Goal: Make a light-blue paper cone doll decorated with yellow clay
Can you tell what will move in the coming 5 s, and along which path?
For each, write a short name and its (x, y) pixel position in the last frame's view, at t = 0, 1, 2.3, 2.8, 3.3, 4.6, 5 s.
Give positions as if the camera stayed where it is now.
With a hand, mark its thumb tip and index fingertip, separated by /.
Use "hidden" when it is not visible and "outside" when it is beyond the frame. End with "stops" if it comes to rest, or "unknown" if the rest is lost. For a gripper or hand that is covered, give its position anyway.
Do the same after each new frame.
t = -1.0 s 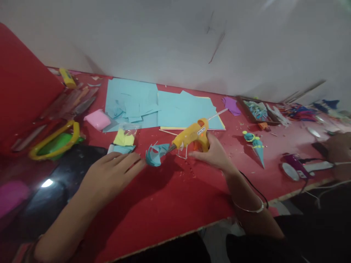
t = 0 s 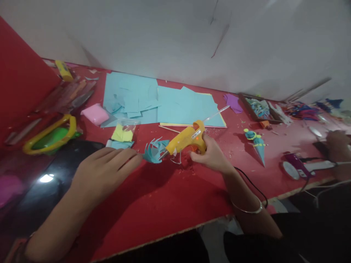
yellow hot glue gun: (189, 138) (190, 137) (189, 137) (189, 136) (189, 136) (189, 135) (192, 131)
left hand: (130, 158)/(138, 160) (130, 159)/(136, 162) (129, 161)/(137, 168) (133, 162)/(138, 168) (132, 163)/(139, 169) (133, 162)/(140, 168) (132, 159)/(136, 168)
right hand: (189, 153)/(191, 145) (191, 152)/(193, 145) (190, 153)/(192, 145) (191, 152)/(193, 144) (190, 150)/(193, 143) (191, 149)/(193, 142) (190, 144)/(195, 139)

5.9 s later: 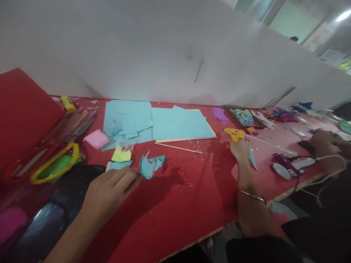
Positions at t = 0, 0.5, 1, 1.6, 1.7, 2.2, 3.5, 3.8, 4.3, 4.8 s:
light-blue paper swirl: (146, 167) (135, 158) (135, 158) (138, 160) (142, 162) (151, 171) (157, 177) stops
curled light-blue paper petals: (158, 161) (158, 161) (158, 161) (162, 159) (163, 161) (170, 161) (170, 164) (172, 167) (167, 168) (167, 171)
left hand: (137, 175)/(132, 182) (131, 169)/(128, 174) (130, 168)/(126, 176) (132, 171)/(130, 176) (135, 173)/(133, 178) (144, 181)/(140, 187) (147, 186)/(145, 192) (146, 187)/(147, 191) (148, 185)/(149, 190) (156, 187)/(151, 178)
right hand: (232, 141)/(236, 142) (205, 151)/(204, 150) (164, 153)/(162, 158) (170, 154)/(168, 157) (172, 155)/(169, 158) (177, 156)/(169, 155) (175, 160)/(175, 161) (175, 164)/(174, 165) (170, 167)/(172, 168) (168, 168)/(168, 170)

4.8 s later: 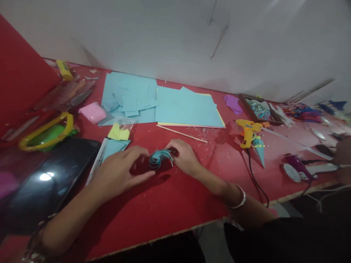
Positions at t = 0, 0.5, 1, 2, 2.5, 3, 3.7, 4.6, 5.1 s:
left hand: (152, 170)/(147, 160) (152, 162)/(147, 156) (154, 162)/(147, 155) (157, 168)/(154, 168) (157, 170)/(150, 172) (152, 163)/(151, 165) (149, 162)/(149, 164) (149, 167)/(149, 171) (148, 168)/(154, 173)
right hand: (166, 153)/(167, 155) (164, 155)/(165, 156) (166, 153)/(164, 156) (164, 160)/(163, 161) (162, 161)/(165, 165) (163, 160)/(166, 164) (163, 163)/(164, 163) (165, 160)/(167, 166) (164, 162)/(167, 169)

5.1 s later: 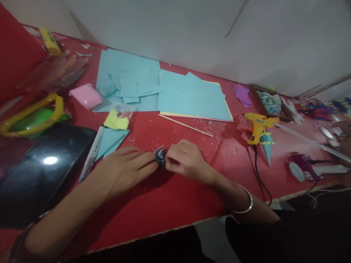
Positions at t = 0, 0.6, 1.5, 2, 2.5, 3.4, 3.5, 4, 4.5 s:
left hand: (148, 163)/(155, 167) (149, 163)/(148, 168) (157, 164)/(150, 168) (155, 164)/(147, 171) (155, 163)/(148, 169) (150, 162)/(152, 151) (151, 160)/(149, 150) (154, 158)/(150, 158) (153, 157)/(147, 161)
right hand: (166, 156)/(169, 163) (167, 158)/(170, 165) (165, 163)/(169, 167) (169, 162)/(172, 168) (168, 165)/(173, 170) (166, 163)/(160, 159) (164, 163)/(159, 159) (166, 159)/(160, 159) (168, 157)/(162, 154)

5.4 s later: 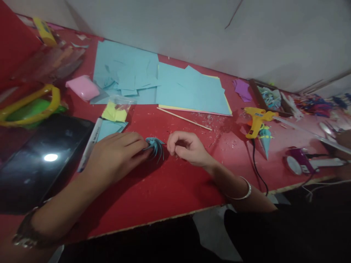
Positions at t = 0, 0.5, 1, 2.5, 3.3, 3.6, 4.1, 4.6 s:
light-blue paper swirl: (155, 147) (158, 146) (158, 145) (158, 149) (158, 149) (158, 152) stops
left hand: (149, 149)/(143, 152) (149, 149)/(145, 151) (153, 150)/(152, 152) (153, 149)/(148, 157) (153, 150)/(149, 158) (153, 152)/(151, 155) stops
right hand: (175, 150)/(174, 152) (166, 145)/(163, 142) (163, 148)/(158, 149) (160, 150)/(159, 156) (160, 152)/(160, 157) (164, 154)/(160, 155) stops

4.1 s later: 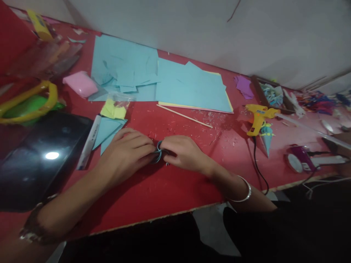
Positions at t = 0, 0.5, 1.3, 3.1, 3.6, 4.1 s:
light-blue paper swirl: (159, 150) (159, 150) (145, 148) stops
light-blue paper triangle: (107, 129) (107, 129) (107, 129) (107, 129) (107, 129) (104, 106)
left hand: (155, 150)/(152, 155) (154, 150)/(153, 154) (156, 166)/(155, 130) unknown
right hand: (163, 152)/(161, 155) (163, 151)/(161, 152) (162, 154)/(161, 134) (175, 130)/(169, 129) (177, 127)/(170, 129) (239, 125)/(238, 133)

